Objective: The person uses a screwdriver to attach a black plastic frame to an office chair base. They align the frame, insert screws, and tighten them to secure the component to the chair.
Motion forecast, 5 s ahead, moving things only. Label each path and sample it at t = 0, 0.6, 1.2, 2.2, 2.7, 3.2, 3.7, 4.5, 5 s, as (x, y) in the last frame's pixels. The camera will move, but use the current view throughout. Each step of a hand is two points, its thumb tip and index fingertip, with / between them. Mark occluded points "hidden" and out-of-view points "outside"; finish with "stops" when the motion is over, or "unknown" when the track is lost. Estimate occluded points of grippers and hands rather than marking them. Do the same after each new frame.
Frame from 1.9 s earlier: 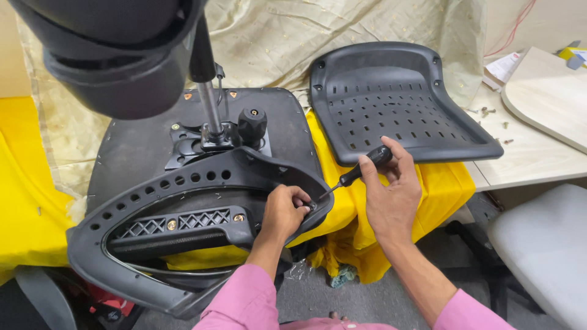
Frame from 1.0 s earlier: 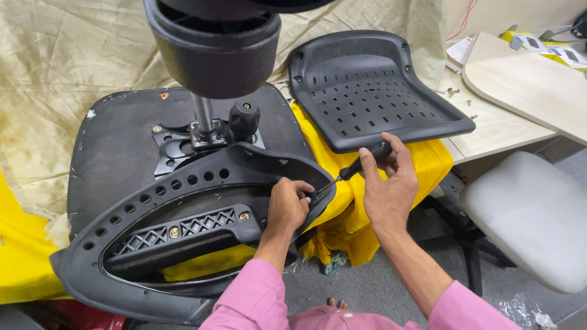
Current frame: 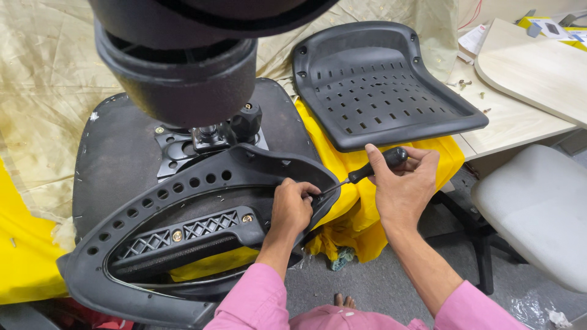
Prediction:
black-handled screwdriver: (361, 172) (354, 166) (361, 156) (368, 158) (371, 164) (372, 166) (378, 163) (364, 165) (388, 166)
black plastic armrest frame: (186, 179) (188, 177) (210, 170) (210, 170) (210, 170) (210, 170) (210, 170) (210, 170) (200, 174)
left hand: (309, 196)/(318, 192) (310, 193)/(312, 188) (349, 175)/(347, 153) (368, 180)/(368, 163) (364, 179)/(365, 163) (376, 187)/(376, 172) (378, 186)/(372, 169) (362, 184)/(355, 175) (320, 196)/(328, 192)
right hand: (371, 148)/(402, 154) (360, 155)/(371, 130) (375, 133)/(383, 121) (372, 109)/(378, 101) (375, 148)/(374, 133) (371, 116)/(386, 112) (416, 86)/(388, 117) (381, 109)/(371, 126) (436, 109)/(422, 129)

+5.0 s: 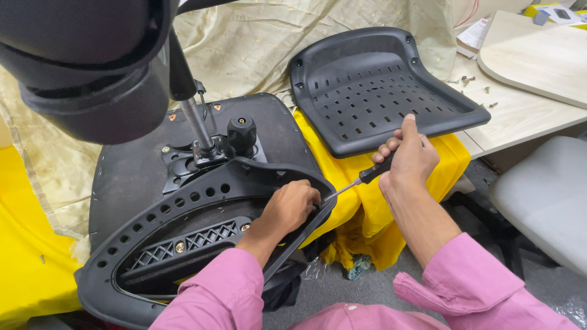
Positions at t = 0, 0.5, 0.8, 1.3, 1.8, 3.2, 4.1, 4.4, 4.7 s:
black-handled screwdriver: (371, 173) (367, 181) (365, 182) (366, 183) (365, 184) (363, 186) (297, 206) (264, 208) (239, 230)
black plastic armrest frame: (187, 193) (184, 193) (183, 192) (184, 192) (186, 192) (172, 200) (71, 263) stops
left hand: (309, 206)/(317, 202) (313, 204)/(322, 193) (314, 202)/(322, 197) (313, 204)/(317, 196) (314, 203)/(316, 197) (309, 205)/(313, 201) (192, 218)/(191, 213) (191, 212)/(191, 199) (195, 203)/(198, 190)
right hand: (412, 114)/(401, 135) (401, 127)/(395, 144) (400, 128)/(393, 146) (401, 130)/(394, 148) (401, 131)/(393, 149) (402, 138)/(392, 155) (316, 149)/(314, 165) (267, 152)/(272, 159) (223, 179)/(223, 181)

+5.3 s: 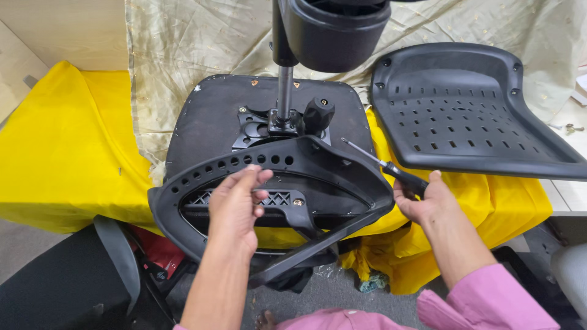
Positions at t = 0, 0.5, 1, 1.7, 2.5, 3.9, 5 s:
black-handled screwdriver: (393, 171) (387, 162) (366, 159) (360, 173) stops
black plastic armrest frame: (227, 159) (240, 160) (271, 161) (303, 200) hidden (112, 169) (94, 177)
curved silver trim strip: hidden hidden hidden (251, 205) hidden (375, 169) (315, 159)
left hand: (255, 168)/(258, 171) (334, 258)/(317, 245) (330, 249)/(323, 245) (381, 267)/(365, 248) outside (67, 246)/(71, 237) (83, 236)/(86, 239)
right hand: (438, 172)/(413, 181) (400, 161)/(392, 172) (384, 171)/(378, 168) (392, 178)/(392, 173) (280, 248)/(274, 246) (376, 183)/(363, 189) (319, 156)/(306, 173)

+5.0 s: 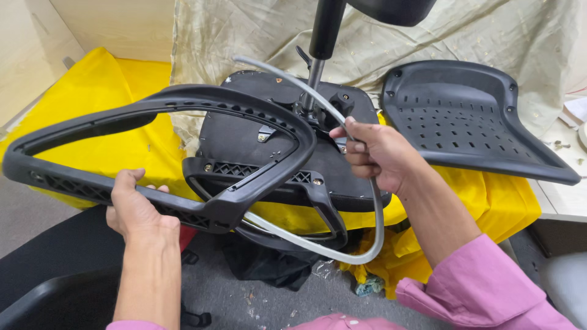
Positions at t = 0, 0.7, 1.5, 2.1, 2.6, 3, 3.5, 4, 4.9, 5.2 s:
black plastic armrest frame: (179, 99) (195, 112) (52, 35) (136, 87) (161, 86) (190, 97) (205, 89) (227, 82) (292, 122) (326, 156)
curved silver trim strip: (344, 122) (346, 111) (316, 156) (312, 151) (335, 150) (276, 83) (252, 44) (257, 82) (293, 125) (323, 154)
left hand: (137, 171)/(135, 177) (151, 182)/(148, 189) (45, 151)/(30, 133) (81, 184)/(87, 191) (106, 178)/(109, 189) (133, 172)/(131, 184) (152, 164)/(148, 178) (170, 158)/(165, 176) (231, 186)/(224, 202) (247, 203)/(245, 219)
right hand: (348, 119)/(335, 134) (334, 86)/(313, 82) (295, 135)/(279, 143) (285, 98)/(288, 93) (279, 91)/(264, 92) (273, 88)/(266, 86) (258, 51)/(252, 42) (261, 94)/(255, 79) (269, 149)/(268, 93) (278, 169)/(287, 132)

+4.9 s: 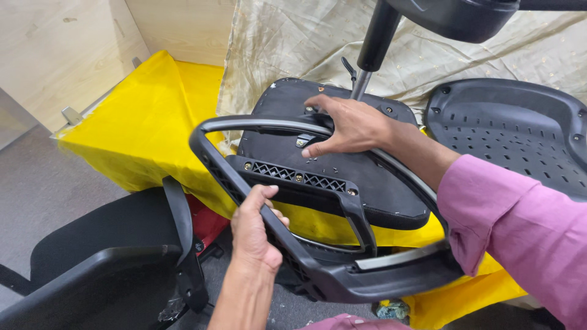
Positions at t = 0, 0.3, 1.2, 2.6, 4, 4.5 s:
black plastic armrest frame: (335, 133) (365, 170) (361, 177) (365, 176) (296, 146) (287, 182)
curved silver trim strip: (335, 137) (360, 167) (357, 174) (356, 184) (315, 154) (316, 187)
left hand: (271, 187)/(262, 201) (284, 205)/(279, 220) (257, 144)/(248, 138) (252, 145)/(243, 139) (196, 184)/(153, 190) (285, 209)/(273, 208)
right hand: (309, 157)/(314, 104) (315, 177)/(326, 142) (310, 164)/(296, 141) (292, 153)/(306, 161) (322, 125)/(358, 147) (311, 159)/(338, 173)

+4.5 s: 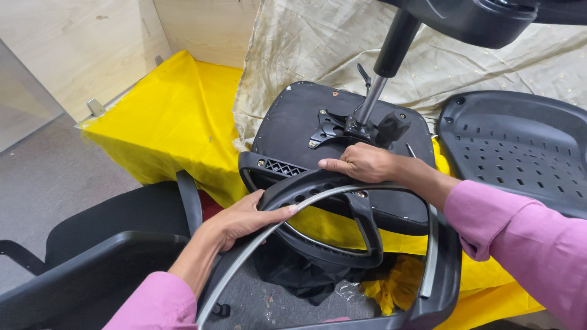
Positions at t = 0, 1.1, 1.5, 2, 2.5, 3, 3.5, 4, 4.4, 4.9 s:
black plastic armrest frame: (298, 186) (285, 202) (277, 200) (254, 173) (242, 184) (238, 176) (220, 160) (219, 164) (295, 86) (370, 67)
curved silver trim strip: (326, 192) (311, 210) (312, 205) (293, 165) (285, 164) (276, 154) (254, 133) (256, 139) (315, 104) (395, 132)
left hand: (295, 211)/(283, 210) (307, 210)/(299, 213) (305, 208)/(293, 214) (274, 178)/(262, 198) (302, 155)/(287, 170) (293, 147)/(272, 165) (262, 127)/(250, 150) (263, 136)/(250, 154) (302, 110)/(288, 98) (343, 70)/(346, 13)
right hand: (322, 164)/(347, 180) (325, 211)/(349, 199) (324, 201)/(343, 197) (364, 111)/(357, 139) (353, 127)/(342, 151) (349, 147)/(344, 163) (339, 189)/(340, 194) (325, 215)/(329, 215) (316, 223)/(313, 201) (363, 161)/(368, 152)

